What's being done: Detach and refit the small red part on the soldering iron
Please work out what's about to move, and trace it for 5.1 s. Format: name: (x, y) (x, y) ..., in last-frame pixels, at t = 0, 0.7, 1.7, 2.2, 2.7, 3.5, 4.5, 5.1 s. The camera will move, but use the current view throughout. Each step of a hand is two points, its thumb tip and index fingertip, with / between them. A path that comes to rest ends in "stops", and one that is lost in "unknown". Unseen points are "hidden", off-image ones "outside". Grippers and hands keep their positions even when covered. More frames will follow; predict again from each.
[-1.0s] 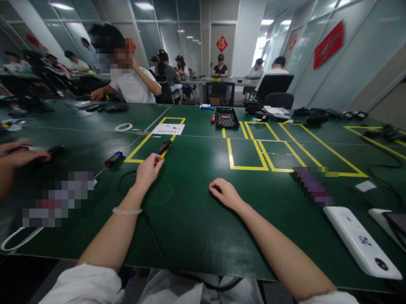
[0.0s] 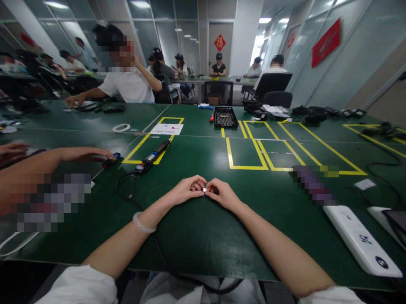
black and blue corded soldering iron: (155, 155) (155, 155) (154, 157) (188, 162) (210, 174) (211, 173) (150, 155) (151, 155)
left hand: (205, 193)/(207, 185) (205, 190)/(206, 186) (152, 170)/(144, 162) (183, 178)/(179, 165) (201, 192)/(203, 176) (205, 189)/(207, 174) (145, 167)/(142, 157) (152, 162)/(150, 161)

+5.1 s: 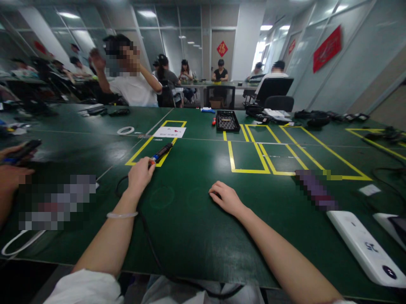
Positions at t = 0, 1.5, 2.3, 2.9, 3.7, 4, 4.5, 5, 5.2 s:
black and blue corded soldering iron: (156, 158) (157, 158) (157, 158) (156, 158) (157, 158) (162, 158) (189, 164) (213, 175) (216, 177)
left hand: (157, 165)/(155, 164) (207, 196)/(213, 183) (207, 193)/(208, 191) (153, 170)/(145, 163) (154, 173)/(149, 164) (157, 174)/(154, 164) (182, 181)/(181, 168) (200, 194)/(204, 179) (203, 197)/(207, 182)

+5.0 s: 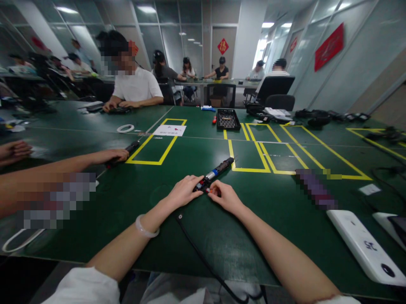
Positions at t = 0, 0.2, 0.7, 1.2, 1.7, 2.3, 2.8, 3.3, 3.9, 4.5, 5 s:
black and blue corded soldering iron: (214, 173) (218, 175) (218, 176) (217, 175) (179, 160) (158, 157) stops
left hand: (202, 192)/(205, 177) (204, 195)/(208, 180) (209, 197)/(213, 179) (209, 192)/(214, 176) (174, 174)/(176, 160) (152, 170)/(150, 158) (162, 163)/(160, 162) (211, 193)/(213, 187) (210, 190)/(211, 187) (210, 190)/(211, 188) (181, 167)/(181, 162)

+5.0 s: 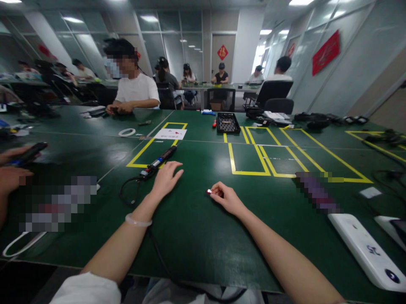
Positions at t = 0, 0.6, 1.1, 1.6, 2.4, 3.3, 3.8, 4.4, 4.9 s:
black and blue corded soldering iron: (159, 160) (160, 161) (169, 162) (200, 173) (215, 180) (216, 180) (182, 165) (160, 161) (160, 161)
left hand: (181, 171)/(181, 166) (156, 175)/(151, 168) (166, 176)/(162, 167) (193, 188)/(194, 174) (204, 198)/(208, 183) (209, 196)/(212, 181) (178, 178)/(177, 166) (154, 173)/(152, 164) (156, 169)/(153, 168)

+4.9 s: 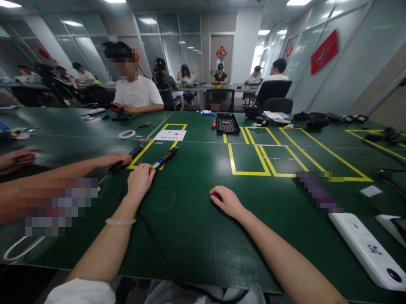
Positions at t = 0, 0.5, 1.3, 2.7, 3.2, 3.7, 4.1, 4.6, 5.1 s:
black and blue corded soldering iron: (159, 163) (160, 163) (160, 163) (160, 163) (160, 163) (166, 164) (188, 168) (216, 180) (220, 183)
left hand: (156, 171)/(153, 170) (207, 197)/(212, 189) (211, 199)/(213, 190) (165, 172)/(158, 162) (155, 178)/(151, 170) (163, 179)/(160, 169) (182, 186)/(181, 173) (204, 199)/(209, 184) (212, 202)/(215, 185)

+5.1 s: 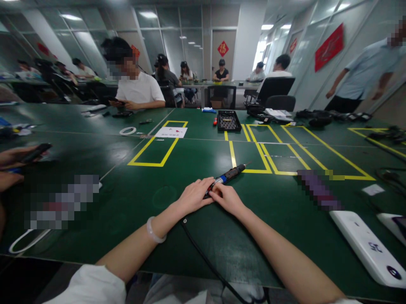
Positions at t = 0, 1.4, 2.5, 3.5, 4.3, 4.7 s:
black and blue corded soldering iron: (222, 179) (160, 160) (160, 159) (160, 159) (157, 159) (167, 160)
left hand: (213, 198)/(217, 182) (155, 171)/(152, 162) (213, 191)/(215, 187) (214, 193)/(215, 189) (154, 172)/(147, 167) (164, 174)/(159, 168)

